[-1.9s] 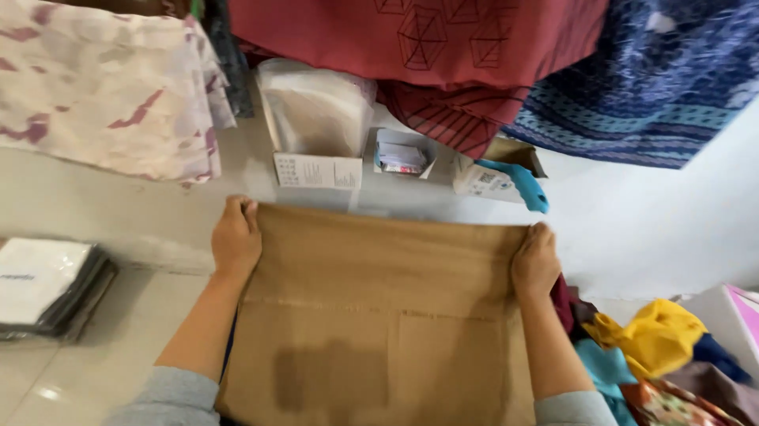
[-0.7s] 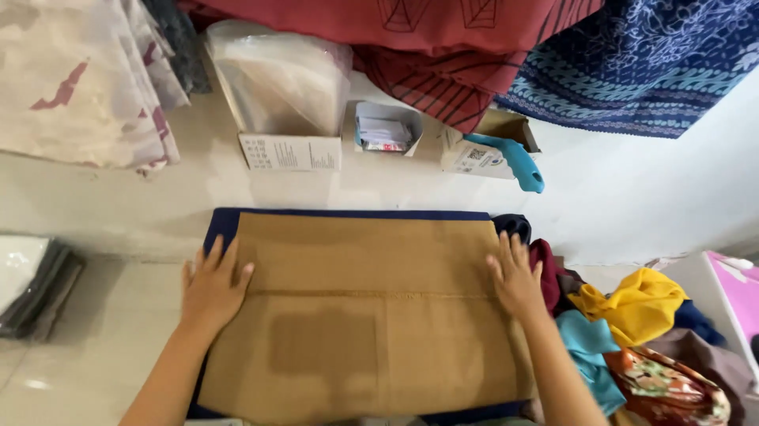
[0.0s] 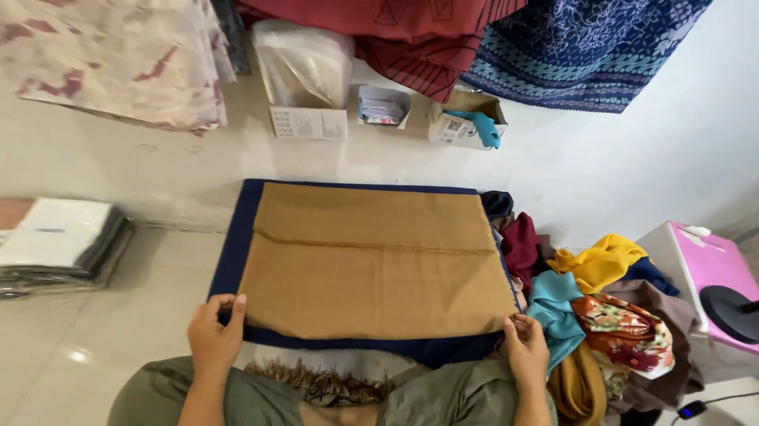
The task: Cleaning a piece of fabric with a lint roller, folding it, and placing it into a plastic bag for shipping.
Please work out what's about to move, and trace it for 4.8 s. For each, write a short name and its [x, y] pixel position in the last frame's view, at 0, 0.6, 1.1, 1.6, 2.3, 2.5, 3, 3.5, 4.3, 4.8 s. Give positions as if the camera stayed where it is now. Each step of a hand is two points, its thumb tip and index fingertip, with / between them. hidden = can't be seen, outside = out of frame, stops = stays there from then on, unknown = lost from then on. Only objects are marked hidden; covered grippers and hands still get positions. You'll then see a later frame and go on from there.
tan fabric: [377, 263] [374, 265] [372, 265] [374, 259] [375, 225] [369, 229] [366, 230] [366, 231] [375, 235] [374, 232]
left hand: [242, 301]/[238, 303] [238, 321]/[215, 356] [233, 318]/[236, 324] [240, 327]/[244, 318] [264, 177]/[263, 185] [275, 187]/[268, 191] [271, 189]/[266, 196] [269, 194]/[263, 200] [271, 190]/[264, 185] [275, 185]/[267, 177]
right hand: [508, 322]/[516, 318] [507, 320]/[519, 321] [517, 327]/[507, 327] [516, 324]/[514, 313] [494, 193]/[495, 198] [473, 198]/[478, 206] [476, 200]/[477, 205] [476, 203]/[478, 212] [480, 204]/[478, 198] [478, 203]/[476, 199]

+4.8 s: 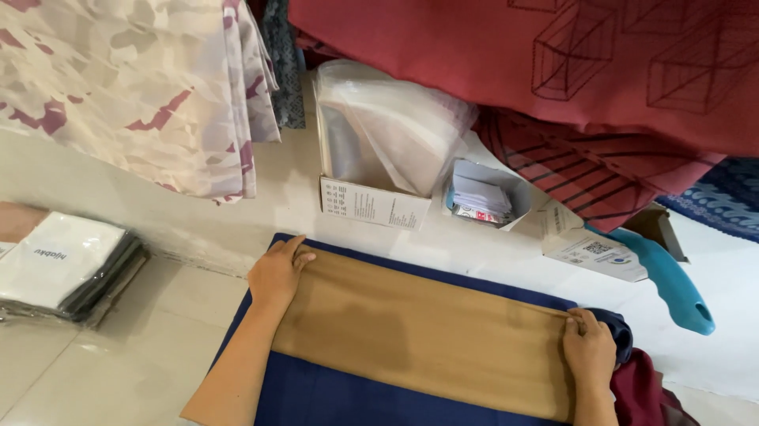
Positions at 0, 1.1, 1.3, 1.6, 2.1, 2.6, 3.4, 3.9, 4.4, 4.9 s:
tan fabric: [425, 336] [419, 364] [412, 379] [413, 408] [408, 388] [407, 378] [422, 386] [424, 369] [421, 377] [412, 375]
blue-handled lint roller: [655, 263] [655, 263] [655, 263] [655, 263] [655, 263] [655, 263] [655, 263] [641, 283] [319, 382] [482, 401]
left hand: [310, 252]/[303, 237] [227, 370]/[219, 368] [227, 394]/[225, 387] [279, 401]/[267, 383] [315, 391]/[301, 336] [373, 359]/[375, 321] [309, 342]/[278, 297] [283, 313]/[273, 305] [283, 299]/[273, 284] [280, 302]/[278, 282]
right hand: [575, 322]/[569, 312] outside outside outside/[535, 420] [534, 418]/[543, 383] [408, 370]/[418, 330] [756, 264]/[698, 268] [628, 355]/[671, 317] [349, 402]/[339, 379] [523, 425]/[508, 401]

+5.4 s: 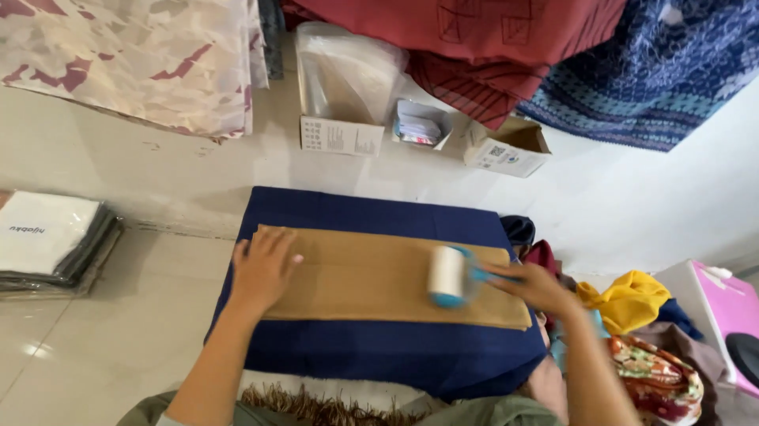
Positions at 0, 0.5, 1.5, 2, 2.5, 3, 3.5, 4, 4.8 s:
tan fabric: [385, 278] [382, 278] [380, 279] [387, 278] [390, 278] [384, 279] [412, 274] [466, 278] [463, 280]
blue-handled lint roller: [460, 276] [426, 254] [512, 297] [560, 214] [522, 134] [539, 153] stops
left hand: [297, 258]/[293, 236] [302, 272]/[297, 243] [301, 272]/[294, 244] [273, 263]/[248, 244] [276, 264]/[254, 267] [277, 270]/[275, 238] [332, 243]/[321, 194] [517, 265]/[505, 214] [479, 262]/[482, 248]
right hand: [491, 284]/[479, 266] [446, 252]/[437, 241] [540, 300]/[525, 286] [593, 239]/[582, 217] [541, 152]/[538, 146] [399, 291]/[403, 222] [398, 326]/[385, 240] [533, 282]/[524, 269] [515, 293]/[525, 270]

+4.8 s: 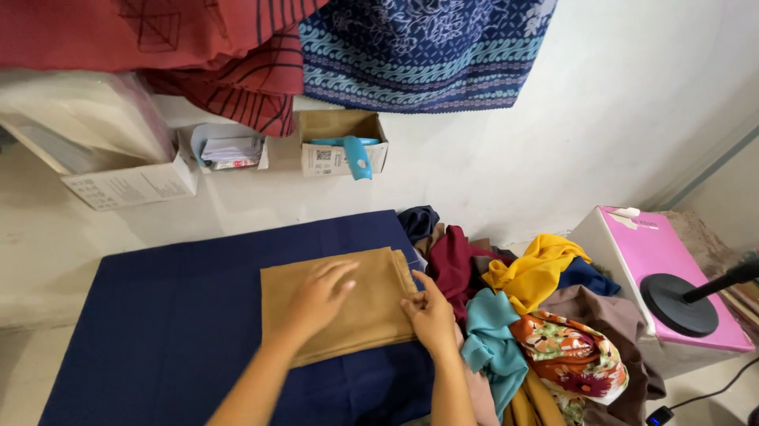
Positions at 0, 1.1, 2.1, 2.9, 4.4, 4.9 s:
tan fabric: [342, 305] [342, 304] [227, 369] [231, 322] [273, 350] [263, 341]
left hand: [350, 282]/[356, 264] [255, 292]/[260, 285] outside [166, 312]/[166, 318] [234, 363]/[229, 375] [230, 334]/[221, 350]
right hand: [404, 303]/[413, 274] [337, 315]/[336, 318] [328, 378]/[306, 373] [263, 267]/[278, 269] [316, 329]/[325, 341] [290, 312]/[266, 295]

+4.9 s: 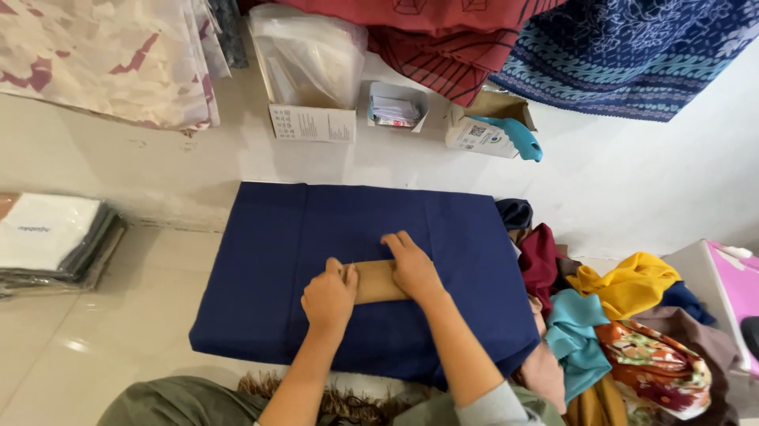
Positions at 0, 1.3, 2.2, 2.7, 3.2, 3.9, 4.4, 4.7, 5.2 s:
tan fabric: [375, 282] [440, 302] [449, 298] [451, 297] [449, 297] [443, 299] [406, 323] [405, 321] [369, 322]
clear plastic bag: hidden hidden [351, 272] [335, 289] [325, 287] [299, 303] [295, 305] [289, 305] [290, 298]
left hand: [352, 268]/[340, 280] [285, 46]/[296, 46] [384, 314]/[376, 294] [311, 277]/[320, 278] [312, 288]/[337, 283] [341, 304]/[336, 289] [347, 299]/[347, 297] [339, 288]/[341, 282] [340, 303]/[344, 300]
right hand: [400, 263]/[383, 243] [443, 290]/[434, 265] [456, 286]/[453, 262] [458, 284]/[454, 261] [456, 284]/[454, 260] [447, 287]/[444, 263] [402, 320]/[388, 301] [398, 322]/[381, 307] [356, 318]/[352, 267]

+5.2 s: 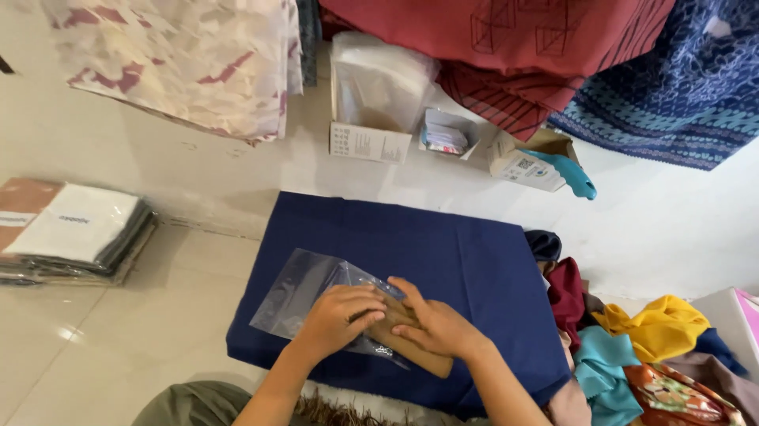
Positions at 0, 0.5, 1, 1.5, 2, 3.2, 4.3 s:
tan fabric: [406, 336] [392, 300] [402, 309] [402, 308] [398, 305] [329, 274] [365, 297]
clear plastic bag: [330, 305] [340, 287] [342, 288] [343, 289] [343, 286] [341, 283] [376, 300]
left hand: [380, 315]/[383, 312] [360, 307]/[361, 277] [363, 307]/[364, 280] [397, 319]/[398, 285] [399, 319]/[399, 284] [382, 301]/[377, 269] [364, 291]/[353, 259]
right hand: [393, 331]/[391, 280] [393, 316]/[388, 275] [400, 360]/[402, 301] [407, 356]/[387, 326] [417, 356]/[400, 326] [359, 320]/[347, 296] [373, 308]/[401, 273]

